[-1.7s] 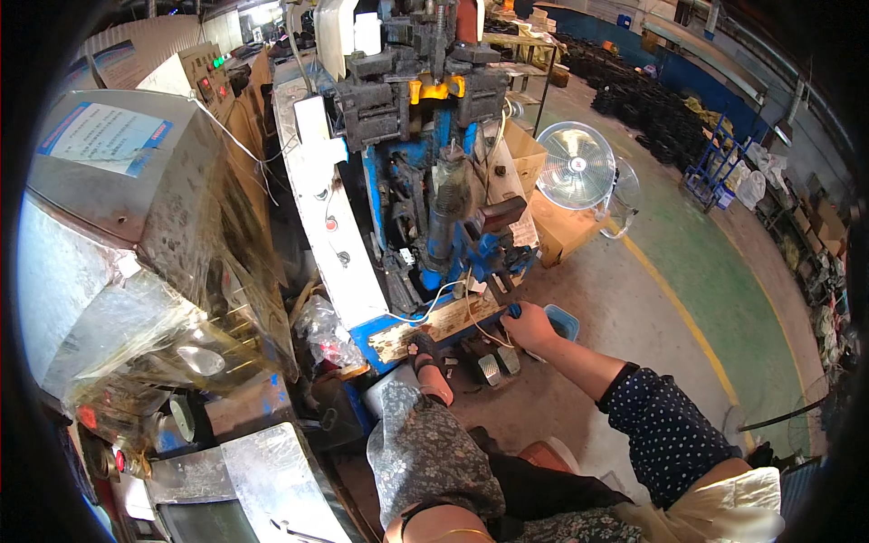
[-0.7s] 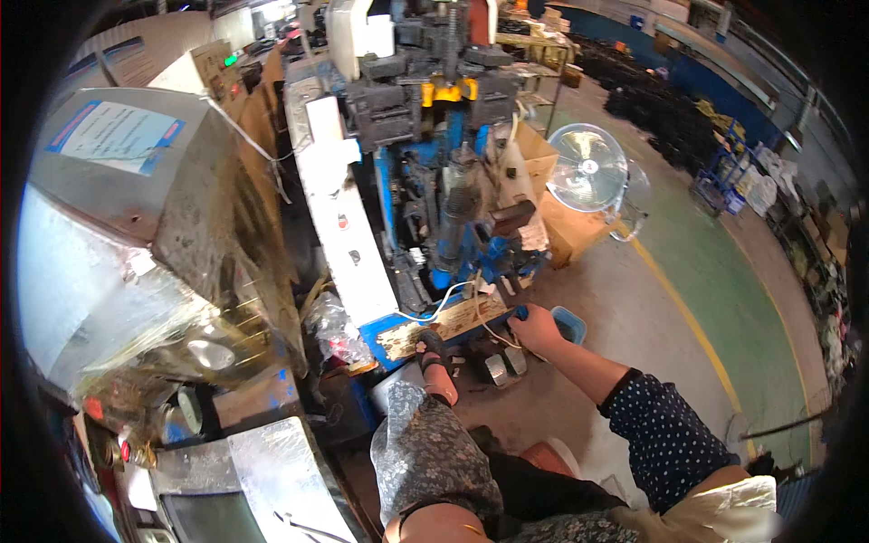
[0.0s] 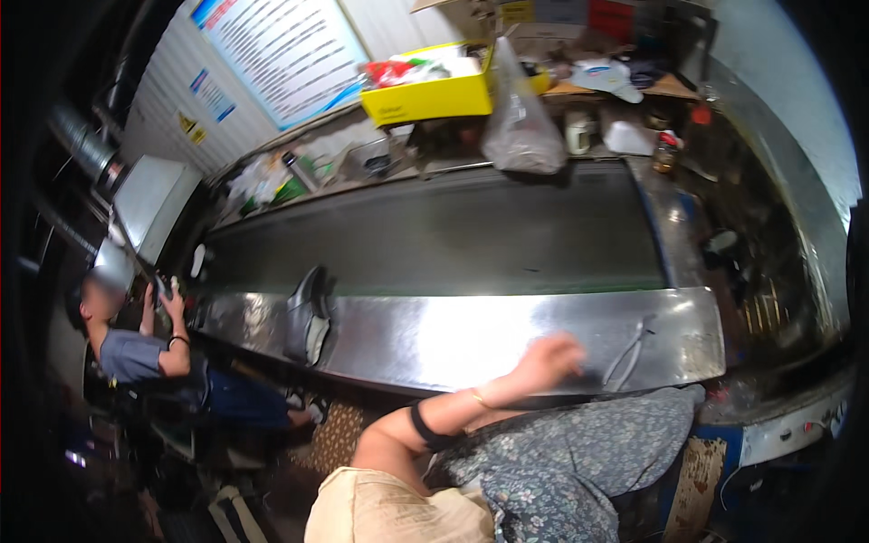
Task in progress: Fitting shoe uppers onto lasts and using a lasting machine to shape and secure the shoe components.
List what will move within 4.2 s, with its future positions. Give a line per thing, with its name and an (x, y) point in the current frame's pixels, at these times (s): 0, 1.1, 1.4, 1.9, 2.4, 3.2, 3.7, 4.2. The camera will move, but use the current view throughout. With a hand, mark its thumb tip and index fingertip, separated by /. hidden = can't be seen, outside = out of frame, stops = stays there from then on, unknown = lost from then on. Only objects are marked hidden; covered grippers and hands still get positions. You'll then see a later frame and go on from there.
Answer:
black leather shoe on green last: (308, 316) (336, 324) (503, 364) (633, 498) (659, 484) (642, 473) (630, 478) (641, 504)
left hand: (574, 360)/(570, 358) (373, 343)/(357, 331) (492, 405)/(507, 367) (647, 462)/(686, 411) (657, 439)/(673, 411) (616, 420)/(614, 409) (592, 436)/(596, 420) (656, 424)/(666, 414)
right hand: (701, 542)/(697, 542) (685, 476)/(687, 471) (663, 380)/(688, 340) (657, 442)/(672, 428) (655, 463)/(635, 452) (612, 462)/(648, 447) (600, 465)/(646, 456) (666, 454)/(670, 426)

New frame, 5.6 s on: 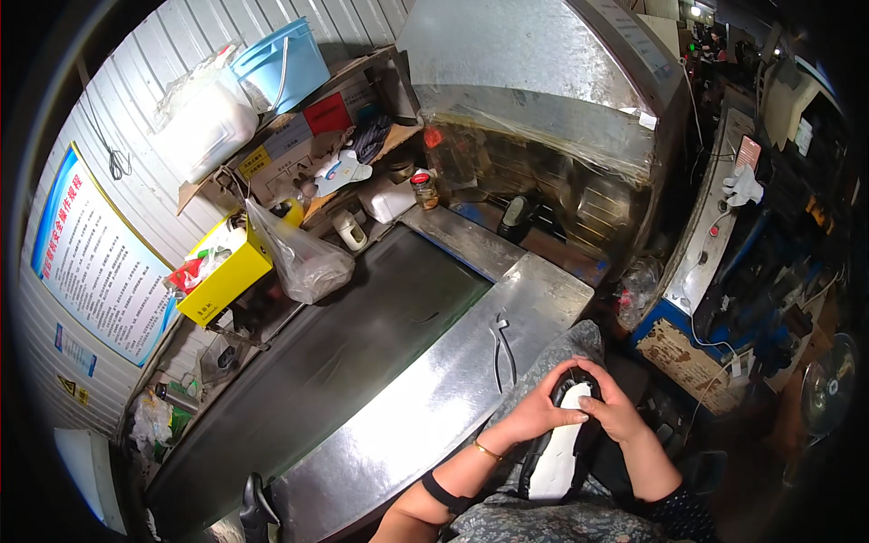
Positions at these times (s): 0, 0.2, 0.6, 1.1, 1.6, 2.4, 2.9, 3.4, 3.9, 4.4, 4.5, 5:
black leather shoe on green last: (559, 437) (562, 435) (633, 454) (609, 283) (574, 220) hidden hidden hidden hidden hidden hidden hidden
black leather shoe on green last: (258, 512) (258, 512) (258, 512) (258, 512) (258, 512) (259, 511) (272, 511) (277, 496) (565, 433) (583, 446) (576, 440) (572, 422)
left hand: (585, 419)/(578, 362) (588, 417)/(583, 359) (615, 456)/(633, 419) (490, 397)/(480, 381) (435, 453)/(428, 442) (262, 478)/(252, 485) (294, 495)/(264, 501) (294, 493)/(286, 499) (524, 480)/(512, 409) (586, 377)/(598, 380) (571, 380)/(584, 376) (576, 390)/(566, 354)
right hand: (578, 404)/(576, 366) (582, 401)/(580, 364) (689, 453)/(665, 434) (670, 295)/(650, 285) (538, 383)/(535, 371) (548, 407)/(544, 396) (554, 404)/(550, 394) (554, 411)/(549, 400) (616, 394)/(616, 353) (597, 419)/(596, 387) (586, 412)/(583, 386) (602, 421)/(600, 424)

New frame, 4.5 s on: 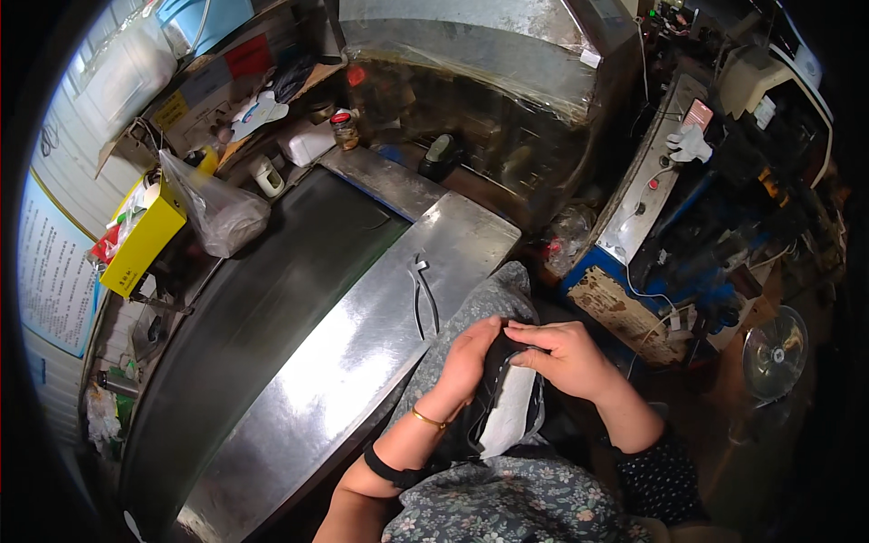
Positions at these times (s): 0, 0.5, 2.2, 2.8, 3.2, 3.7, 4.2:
black leather shoe on green last: (506, 394) (497, 361) (436, 393) (425, 382) (385, 407) (465, 386) (796, 233)
left hand: (498, 325)/(512, 322) (504, 337)/(491, 297) (463, 337)/(453, 329) (437, 380)/(430, 353) (376, 363)/(415, 351) (446, 390)/(459, 370) (483, 401)/(487, 394)
right hand: (516, 362)/(511, 332) (536, 371)/(533, 374) (493, 375)/(505, 344) (479, 381)/(486, 347) (455, 366)/(442, 348) (543, 390)/(532, 332) (760, 275)/(783, 246)

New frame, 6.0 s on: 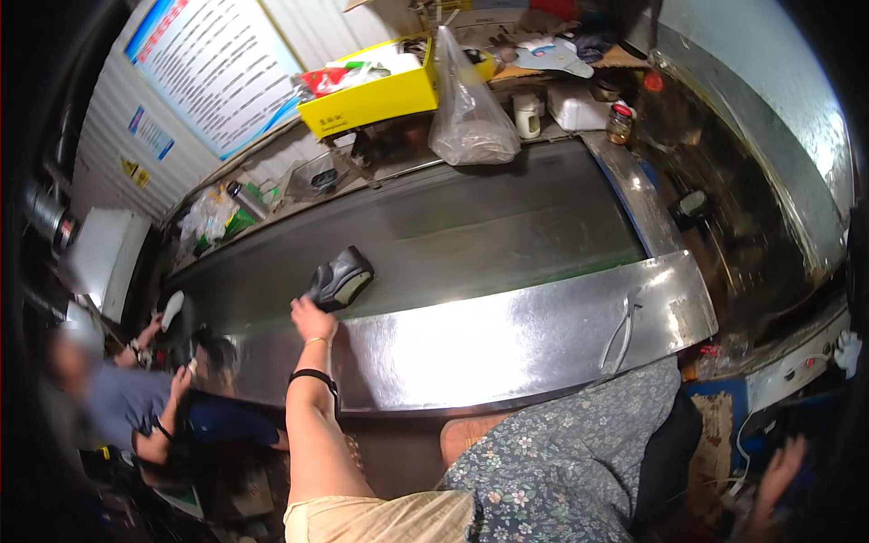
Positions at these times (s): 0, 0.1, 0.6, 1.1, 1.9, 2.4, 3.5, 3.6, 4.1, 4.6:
black leather shoe on green last: (338, 281) (335, 281) (377, 258) (651, 429) (610, 453) (611, 450) (614, 425) (616, 420) (596, 358) (592, 341)
left hand: (326, 316)/(306, 298) (312, 315)/(291, 301) (378, 293)/(359, 284) (610, 382)/(631, 395) (637, 411)/(643, 390) (641, 406)/(640, 388) (607, 417)/(585, 412) (599, 423)/(577, 407) (561, 388)/(564, 351) (601, 438)/(609, 420)

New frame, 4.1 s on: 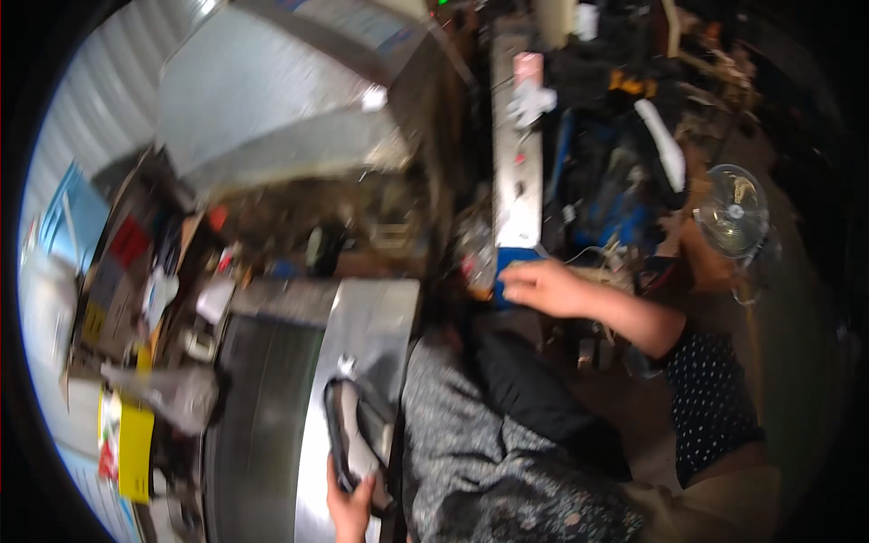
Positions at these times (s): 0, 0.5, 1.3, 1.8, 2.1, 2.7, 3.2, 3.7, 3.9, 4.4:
black leather shoe on green last: (657, 149) (654, 128) (474, 429) (368, 249) stops
black leather shoe on green last: (358, 441) (341, 441) (331, 441) (356, 441) (426, 457) (432, 452) (643, 138) (655, 130) (653, 133) (641, 116)
left hand: (371, 481)/(346, 461) (442, 457)/(433, 441) (399, 460)/(360, 438) (357, 439)/(335, 434) (376, 427)/(393, 406) (379, 420)/(396, 414) (466, 444)/(463, 429) (469, 436)/(464, 423) (470, 434)/(467, 422) (458, 440)/(458, 428)
right hand: (511, 299)/(503, 280) (648, 184)/(656, 139) (513, 394)/(500, 395) (369, 346)/(362, 322) (400, 437)/(386, 415) (471, 495)/(442, 437) (645, 207)/(653, 154) (641, 161)/(648, 124) (639, 169)/(648, 128) (635, 136)/(640, 105)

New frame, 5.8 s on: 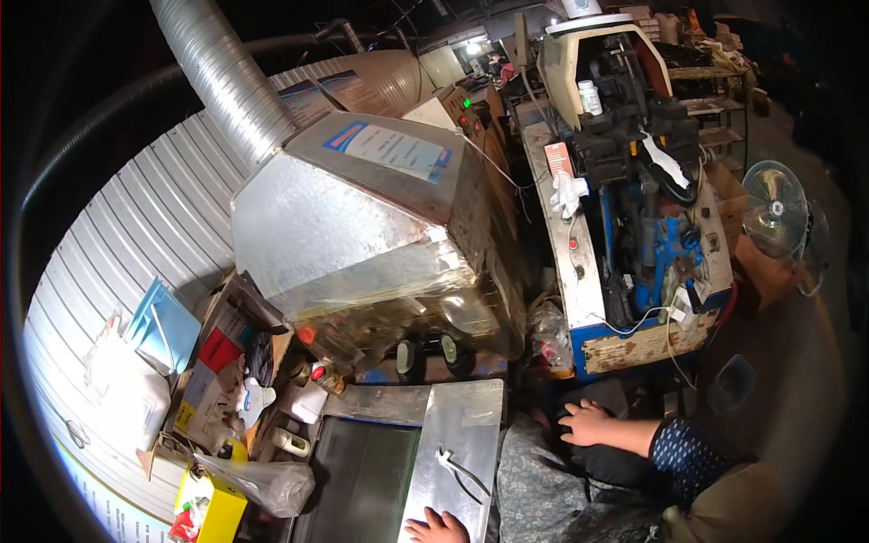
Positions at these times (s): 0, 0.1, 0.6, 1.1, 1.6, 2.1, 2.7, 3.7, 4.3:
black leather shoe on green last: (665, 166) (665, 166) (660, 161) (656, 160) (661, 175) (672, 195) (545, 474) (424, 342) (424, 342)
left hand: (447, 516)/(425, 511) (447, 516)/(425, 512) (444, 518)/(422, 513) (445, 519)/(423, 515) (443, 518)/(422, 514) (480, 490)/(477, 483) (523, 464)/(536, 455) (447, 540)/(429, 534) outside
right hand: (567, 437)/(565, 421) (574, 401)/(569, 390) (654, 175)/(661, 144) (653, 173)/(660, 143) (668, 203)/(673, 164) (679, 232)/(681, 185) (598, 481)/(571, 430) (471, 483)/(460, 475) (518, 534)/(512, 531)

